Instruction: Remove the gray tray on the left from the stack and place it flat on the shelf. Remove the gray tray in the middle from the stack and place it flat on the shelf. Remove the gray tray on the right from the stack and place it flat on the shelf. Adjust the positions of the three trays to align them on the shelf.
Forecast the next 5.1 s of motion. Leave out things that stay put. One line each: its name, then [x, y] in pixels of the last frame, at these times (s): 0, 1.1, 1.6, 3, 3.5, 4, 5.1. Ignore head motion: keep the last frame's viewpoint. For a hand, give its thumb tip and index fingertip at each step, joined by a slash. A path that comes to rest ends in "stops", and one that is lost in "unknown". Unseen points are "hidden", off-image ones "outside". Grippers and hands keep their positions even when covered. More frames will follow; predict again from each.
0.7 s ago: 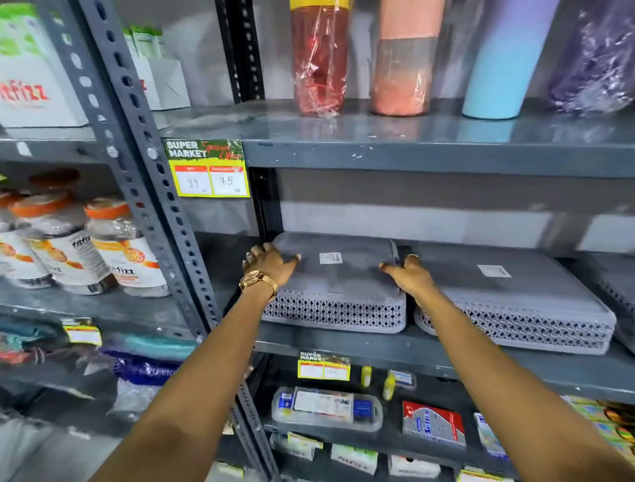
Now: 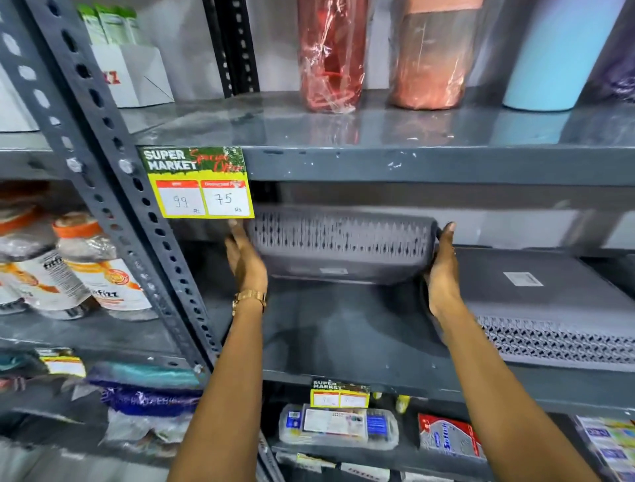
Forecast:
gray perforated plastic tray: [339, 245] [316, 300] stops
gray perforated plastic tray: [541, 303] [536, 307] [580, 265] [585, 310] [585, 310] [585, 310] [541, 301]
left hand: [232, 224]/[234, 229] [512, 279]/[470, 266] [498, 230]/[455, 230] outside outside outside [452, 312]/[437, 300]
right hand: [448, 222]/[430, 230] [603, 273]/[599, 281] outside outside outside outside [628, 319]/outside

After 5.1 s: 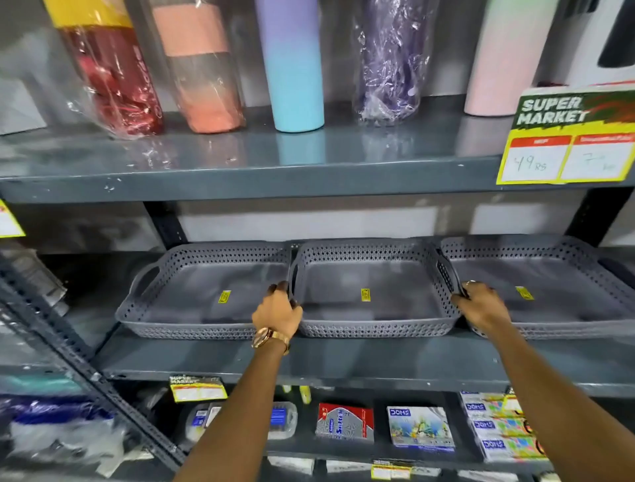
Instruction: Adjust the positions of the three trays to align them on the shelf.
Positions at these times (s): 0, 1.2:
gray perforated plastic tray: [372, 288] [384, 311]
left hand: [293, 303]/[287, 293] [299, 330]/[295, 296]
right hand: [452, 299]/[460, 305] [476, 321]/[483, 328]

